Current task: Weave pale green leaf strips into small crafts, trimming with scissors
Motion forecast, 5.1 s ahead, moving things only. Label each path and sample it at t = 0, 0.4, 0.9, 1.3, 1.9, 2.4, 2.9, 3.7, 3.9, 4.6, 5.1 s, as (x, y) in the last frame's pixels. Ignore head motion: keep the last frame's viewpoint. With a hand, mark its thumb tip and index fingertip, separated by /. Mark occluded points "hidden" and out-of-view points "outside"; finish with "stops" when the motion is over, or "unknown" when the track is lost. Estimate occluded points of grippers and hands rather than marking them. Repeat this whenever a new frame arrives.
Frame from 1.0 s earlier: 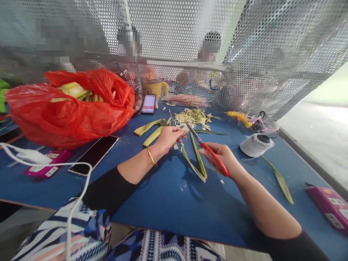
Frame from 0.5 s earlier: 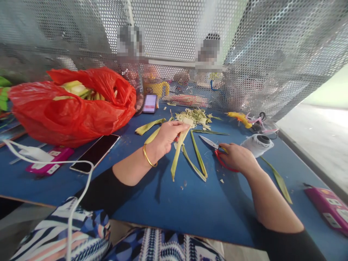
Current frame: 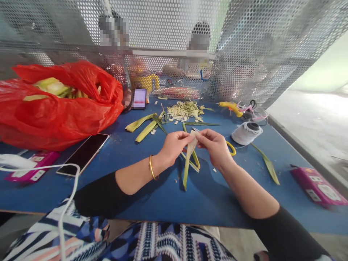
pale green leaf, split into a bunch of strips: (189, 154) (192, 162) (192, 163) (193, 164) (194, 161) (191, 163) (188, 153) (189, 148) (185, 145) (196, 142) (192, 137)
left hand: (195, 137)/(193, 141) (192, 137)/(194, 140) (192, 138)/(193, 142) (191, 138)/(193, 143) (193, 134)/(194, 139) (191, 132)/(191, 139) (193, 137)/(193, 141) (187, 134)/(188, 136) (182, 130)/(182, 133) (200, 143)/(198, 142) (195, 137)/(194, 139)
right hand: (194, 134)/(198, 139) (192, 137)/(196, 140) (193, 139)/(196, 142) (194, 139)/(196, 143) (193, 137)/(198, 141) (195, 138)/(197, 141) (201, 136)/(203, 139) (192, 140)/(194, 143) (197, 145)/(194, 147) (207, 130)/(206, 136) (202, 147)/(198, 151)

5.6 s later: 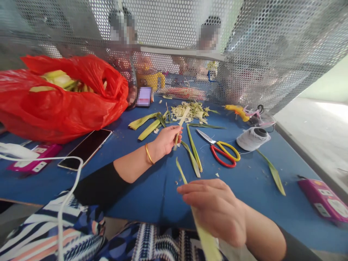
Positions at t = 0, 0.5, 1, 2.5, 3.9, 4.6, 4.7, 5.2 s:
pale green leaf, split into a bunch of strips: (181, 124) (197, 146) (198, 152) (204, 130) (173, 133) (184, 139) (187, 141) (190, 143)
curved narrow green leaf strip: (193, 160) (193, 160) (193, 160) (193, 160) (185, 151) (195, 142) (193, 145) (196, 138)
left hand: (181, 128)/(181, 129) (201, 142)/(199, 145) (201, 152)/(201, 154) (168, 109)/(170, 113) (177, 138)/(181, 139) (187, 146)/(191, 149) (190, 148)/(195, 152) (192, 151)/(196, 156)
right hand: (197, 216)/(195, 230) (206, 135)/(208, 135) (207, 136)/(209, 137) (209, 138)/(210, 148) (194, 158)/(194, 160) (193, 146)/(197, 150) stops

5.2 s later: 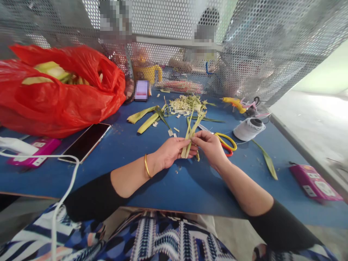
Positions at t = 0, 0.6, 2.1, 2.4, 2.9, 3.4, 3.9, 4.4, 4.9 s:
red and yellow scissors: (222, 142) (222, 142) (222, 142) (222, 142) (222, 142) (222, 142) (215, 139) (216, 134) (194, 143)
pale green leaf, split into a bunch of strips: (189, 134) (190, 129) (180, 122) (187, 125) (194, 129) (195, 129) (169, 115) (158, 112) (154, 112)
tapered green leaf with thin stem: (268, 160) (268, 160) hidden (214, 134) (208, 132) (203, 130) (163, 120) (146, 122) (142, 123)
left hand: (191, 141)/(195, 146) (190, 140)/(194, 143) (183, 132)/(187, 136) (191, 134)/(194, 143) (197, 145)/(198, 151) (197, 142)/(197, 149) (177, 124)/(177, 129) (169, 119)/(171, 122) (166, 117)/(168, 120)
right hand: (190, 137)/(194, 141) (201, 131)/(201, 131) unknown

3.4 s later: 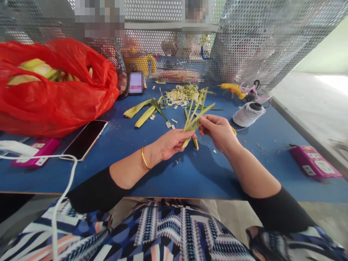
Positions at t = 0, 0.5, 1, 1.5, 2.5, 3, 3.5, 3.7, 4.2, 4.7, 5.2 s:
red and yellow scissors: (233, 131) (214, 127) (215, 122) (194, 132) (207, 126) (209, 136) stops
pale green leaf, split into a bunch of strips: (191, 118) (164, 106) (154, 104) (149, 104) (155, 104) (174, 111) (174, 110) (172, 115) (174, 118) (173, 116) (175, 111)
tapered green leaf with thin stem: (199, 117) (157, 110) (139, 114) (134, 115) (142, 117) (161, 117) (186, 113) (183, 106) (167, 106) hidden hidden
left hand: (195, 131)/(195, 138) (174, 115)/(174, 120) (165, 110)/(167, 114) (162, 108)/(164, 112) (171, 112)/(173, 116) (189, 125)/(182, 129) (190, 116)/(187, 125) (181, 114)/(188, 119) (181, 116)/(190, 120) (179, 117)/(182, 121) (184, 119)/(185, 127)
right hand: (196, 119)/(198, 126) (223, 129)/(219, 122) (208, 128)/(206, 122) (193, 128)/(183, 132) (194, 123)/(199, 129) (191, 128)/(192, 129) (193, 123)/(197, 130) (193, 122)/(194, 129) (183, 131)/(185, 137) (181, 138)/(186, 140) (187, 128)/(195, 134)

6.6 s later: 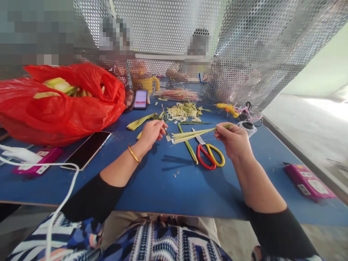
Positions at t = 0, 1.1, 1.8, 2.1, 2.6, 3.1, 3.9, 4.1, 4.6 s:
red and yellow scissors: (206, 150) (206, 150) (206, 150) (206, 150) (206, 150) (206, 150) (203, 150) (205, 150) (226, 169)
pale green leaf, split into a bunch of strips: (197, 133) (169, 150) (170, 152) (169, 152) (168, 151) (168, 150) (165, 148) stops
thin white thread: (211, 140) (211, 140) (208, 137) (208, 136) (211, 133) (204, 137) (201, 138) (203, 139) (199, 140)
left hand: (167, 123)/(169, 129) (182, 141)/(182, 145) (181, 143)/(182, 148) (180, 142)/(182, 146) (179, 141)/(180, 144) (182, 142)/(181, 145) (174, 138)/(175, 140) stops
right hand: (214, 126)/(217, 129) (217, 138)/(214, 137) (210, 138)/(209, 137) (210, 138)/(209, 140) (216, 129)/(215, 132) (180, 151)/(180, 155) (207, 154)/(208, 150) (214, 161)/(211, 151) (221, 175)/(215, 172)

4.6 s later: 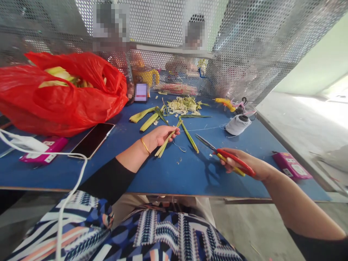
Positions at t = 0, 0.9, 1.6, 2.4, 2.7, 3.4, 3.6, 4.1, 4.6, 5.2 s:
red and yellow scissors: (224, 155) (211, 152) stops
pale green leaf, split into a bunch of strips: (168, 139) (139, 110) (140, 112) (168, 117) (167, 118) (165, 117) (166, 118) (177, 108) (176, 99) (177, 99)
straight folded green leaf strip: (190, 136) (190, 136) (153, 96) stops
thin white thread: (201, 130) hidden (156, 97) (186, 104) (187, 104) (181, 106) (184, 104) (184, 105) (181, 101) (181, 103)
left hand: (176, 130)/(178, 131) (148, 98)/(150, 100) (151, 97)/(151, 100) (178, 105)/(181, 106) (178, 106)/(182, 108) (177, 105)/(180, 107) (179, 107)/(181, 109) (175, 111)/(178, 115) (175, 101)/(177, 106) (179, 101)/(179, 106)
right hand: (221, 158)/(214, 159) (201, 141)/(205, 142) (160, 97)/(159, 99) (187, 103)/(191, 105) (190, 98)/(193, 102) (180, 105)/(184, 110) (186, 98)/(190, 106) (190, 102)/(193, 107) (185, 103)/(189, 109) (182, 102)/(185, 110)

